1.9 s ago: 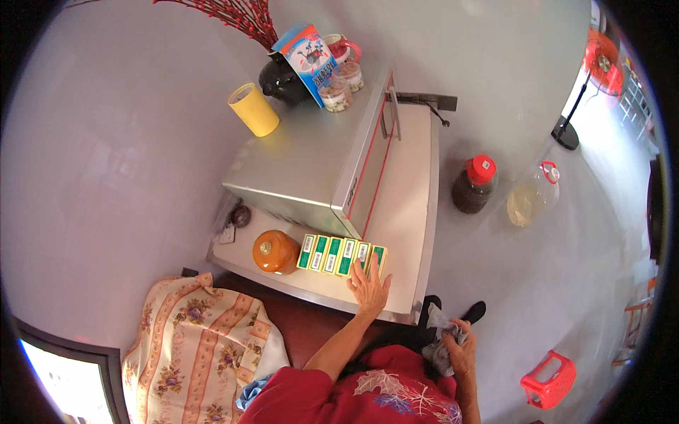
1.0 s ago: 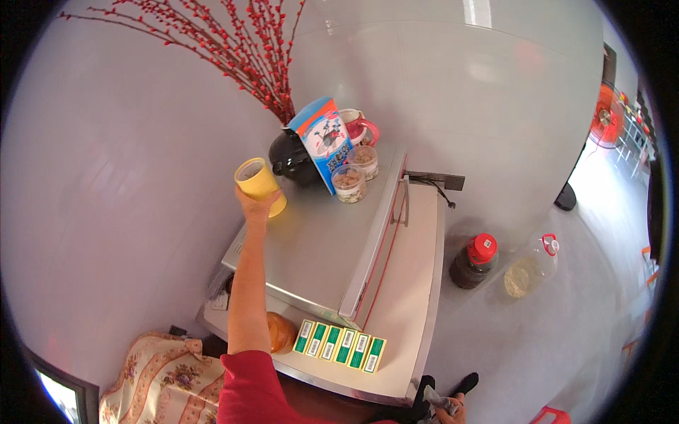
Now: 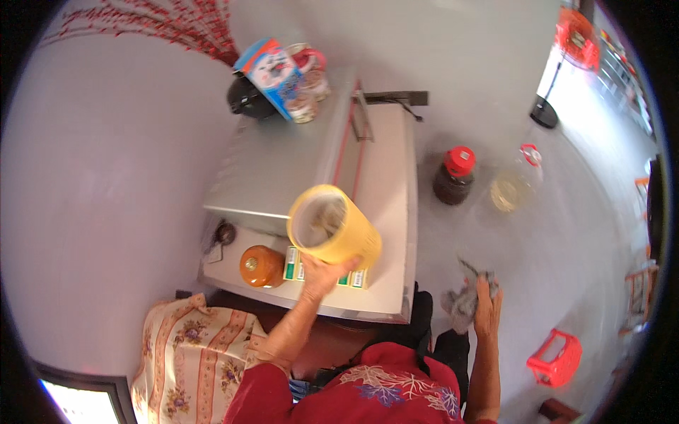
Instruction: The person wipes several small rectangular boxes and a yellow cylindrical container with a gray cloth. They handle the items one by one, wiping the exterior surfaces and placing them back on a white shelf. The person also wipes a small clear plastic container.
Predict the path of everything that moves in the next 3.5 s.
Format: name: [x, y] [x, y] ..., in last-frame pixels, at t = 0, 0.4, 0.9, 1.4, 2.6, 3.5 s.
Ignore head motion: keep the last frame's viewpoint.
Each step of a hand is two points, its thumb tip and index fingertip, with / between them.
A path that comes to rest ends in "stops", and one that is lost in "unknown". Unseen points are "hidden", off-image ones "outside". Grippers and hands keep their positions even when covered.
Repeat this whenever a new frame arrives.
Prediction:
yellow cylindrical container: [334, 230] [421, 289] [404, 272] [421, 292] [415, 283] [421, 309]
gray cloth: [465, 300] [458, 288] [436, 290] [456, 275] [435, 302] [448, 301]
left hand: [356, 256]/[333, 226] [436, 316]/[420, 270] [428, 303]/[420, 265] [419, 320]/[418, 279] [423, 311]/[413, 273] [426, 339]/[426, 295]
right hand: [478, 282]/[474, 276] [463, 284]/[458, 263] [431, 309]/[449, 271] [457, 291]/[452, 272] [430, 308]/[440, 287] [443, 311]/[452, 287]

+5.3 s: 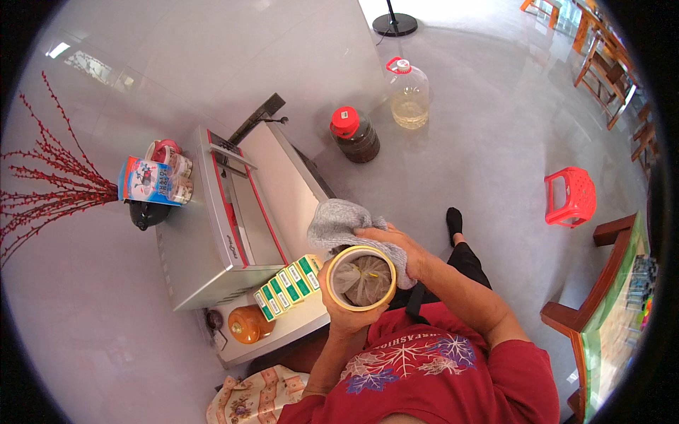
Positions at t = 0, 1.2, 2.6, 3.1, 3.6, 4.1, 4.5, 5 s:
yellow cylindrical container: [361, 279] [359, 273] [378, 281] [318, 246] [347, 269] [328, 250] [358, 263] [346, 247]
gray cloth: [350, 230] [361, 223] [376, 246] [353, 265] [387, 262] [372, 255] [390, 262] [386, 239]
left hand: [382, 299]/[332, 257] [383, 292]/[344, 252] [399, 301]/[363, 253] [348, 267]/[324, 240] [360, 291]/[328, 252] [360, 265]/[320, 244] [381, 293]/[336, 242] [376, 268]/[333, 241]
right hand: [365, 246]/[349, 231] [365, 235]/[349, 231] [368, 235]/[357, 237] [363, 275]/[360, 238] [365, 237]/[353, 231] [374, 258]/[375, 236] [368, 243]/[358, 232] [384, 243]/[378, 229]

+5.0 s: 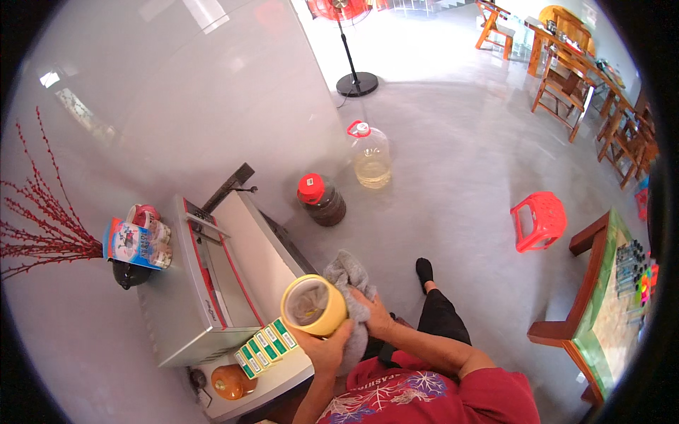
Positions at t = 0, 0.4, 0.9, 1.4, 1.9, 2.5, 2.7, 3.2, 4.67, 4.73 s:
yellow cylindrical container: [314, 306] [314, 314] [365, 333] [290, 303] [327, 324] [322, 290] [328, 298] [321, 324] [343, 301] [326, 303]
gray cloth: [351, 297] [346, 311] [335, 286] [327, 325] [340, 295] [320, 318] [309, 335] [340, 296] [372, 281] [365, 281]
left hand: [342, 322]/[302, 301] [340, 323]/[313, 301] [384, 357]/[348, 310] [332, 318]/[302, 295] [358, 336]/[306, 303] [333, 321]/[314, 305] [339, 341]/[319, 320] [349, 334]/[309, 304] [362, 320]/[345, 278] [361, 313]/[340, 274]
right hand: [349, 300]/[344, 288] [340, 314]/[335, 285] [335, 285]/[325, 278] [330, 341]/[322, 319] [343, 297]/[334, 288] [324, 337]/[320, 317] [318, 352]/[309, 338] [336, 282]/[329, 279] [369, 293]/[374, 261] [364, 297]/[375, 262]

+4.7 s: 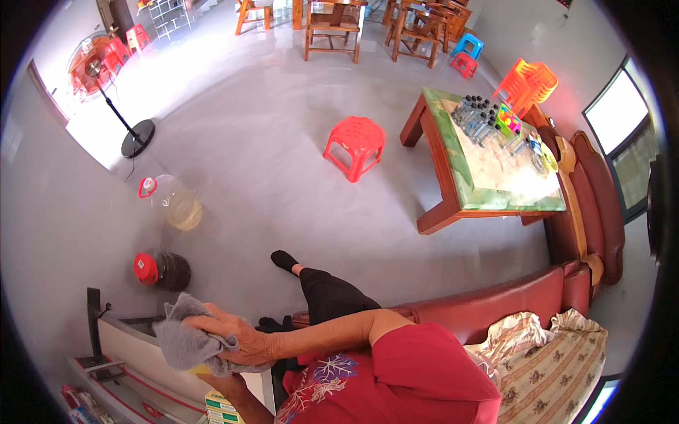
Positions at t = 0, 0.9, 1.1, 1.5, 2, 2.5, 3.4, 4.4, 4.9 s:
yellow cylindrical container: [202, 369] [181, 362] [200, 359] [225, 374] [219, 366] [198, 361] [201, 373] [233, 380] [233, 378]
gray cloth: [194, 339] [248, 360] [216, 313] [198, 348] [215, 335] [212, 323] [210, 339] [193, 359] [236, 333]
left hand: [230, 357]/[192, 337] [185, 359]/[166, 357] [208, 363]/[182, 359] [247, 369]/[201, 355] [244, 375]/[198, 365] [226, 364]/[183, 366] [218, 381]/[184, 374] [250, 375]/[203, 369] [264, 380]/[214, 369]
right hand: [207, 351]/[187, 319] [231, 357]/[233, 356] [205, 315]/[202, 299] [209, 365]/[194, 351] [205, 335]/[202, 340] [211, 329]/[204, 335] [202, 333]/[198, 343] [191, 357]/[183, 351] [254, 352]/[237, 345]

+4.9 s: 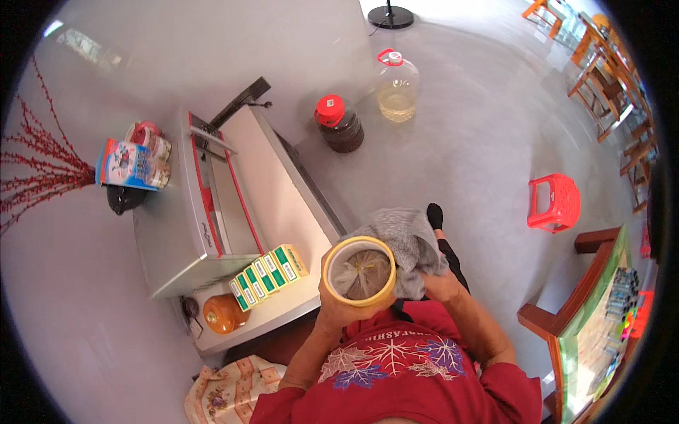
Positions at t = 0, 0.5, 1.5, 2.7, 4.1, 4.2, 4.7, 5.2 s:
yellow cylindrical container: [360, 272] [383, 294] [347, 255] [343, 276] [243, 322] [244, 329] [230, 334] [228, 331]
gray cloth: [408, 245] [385, 252] [406, 250] [411, 253] [378, 280] [378, 282] [386, 279] [366, 287]
left hand: [382, 301]/[352, 249] [400, 308]/[380, 257] [380, 282]/[344, 238] [384, 301]/[348, 246] [291, 303]/[258, 305] [282, 311]/[255, 319] [262, 318]/[242, 334] [261, 323]/[245, 342]
right hand: [406, 274]/[395, 253] [399, 276]/[390, 261] [399, 259]/[391, 253] [381, 291]/[380, 254] [382, 271]/[378, 263] [383, 274]/[377, 266] [390, 274]/[400, 253] [374, 279]/[364, 279]

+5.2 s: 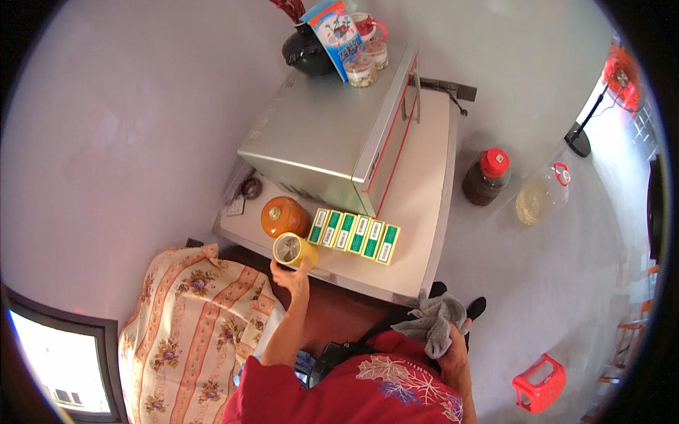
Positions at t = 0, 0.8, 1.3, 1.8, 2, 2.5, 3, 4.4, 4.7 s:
yellow cylindrical container: [294, 251] [378, 202] stops
gray cloth: [433, 321] [443, 319] [452, 315] [463, 312] [460, 315] [507, 292] [477, 280] [468, 287] [490, 284]
small clear plastic jar: [361, 71] [361, 71] [357, 70] [358, 77] [375, 87] [469, 275] [459, 315] hidden [473, 311]
left hand: [306, 261]/[273, 261] [356, 96]/[330, 88] [372, 79]/[335, 76] [373, 86]/[340, 84] [393, 102]/[360, 89] [470, 295]/[465, 249] [467, 326]/[473, 285] [453, 339]/[468, 298] [463, 336]/[477, 291]
right hand: [447, 322]/[436, 314] [441, 330]/[443, 317] [463, 316]/[453, 311] [473, 305]/[463, 296] [469, 310]/[466, 299] [496, 302]/[501, 291] [471, 293]/[485, 272] [462, 309]/[475, 288] [480, 299]/[484, 281]

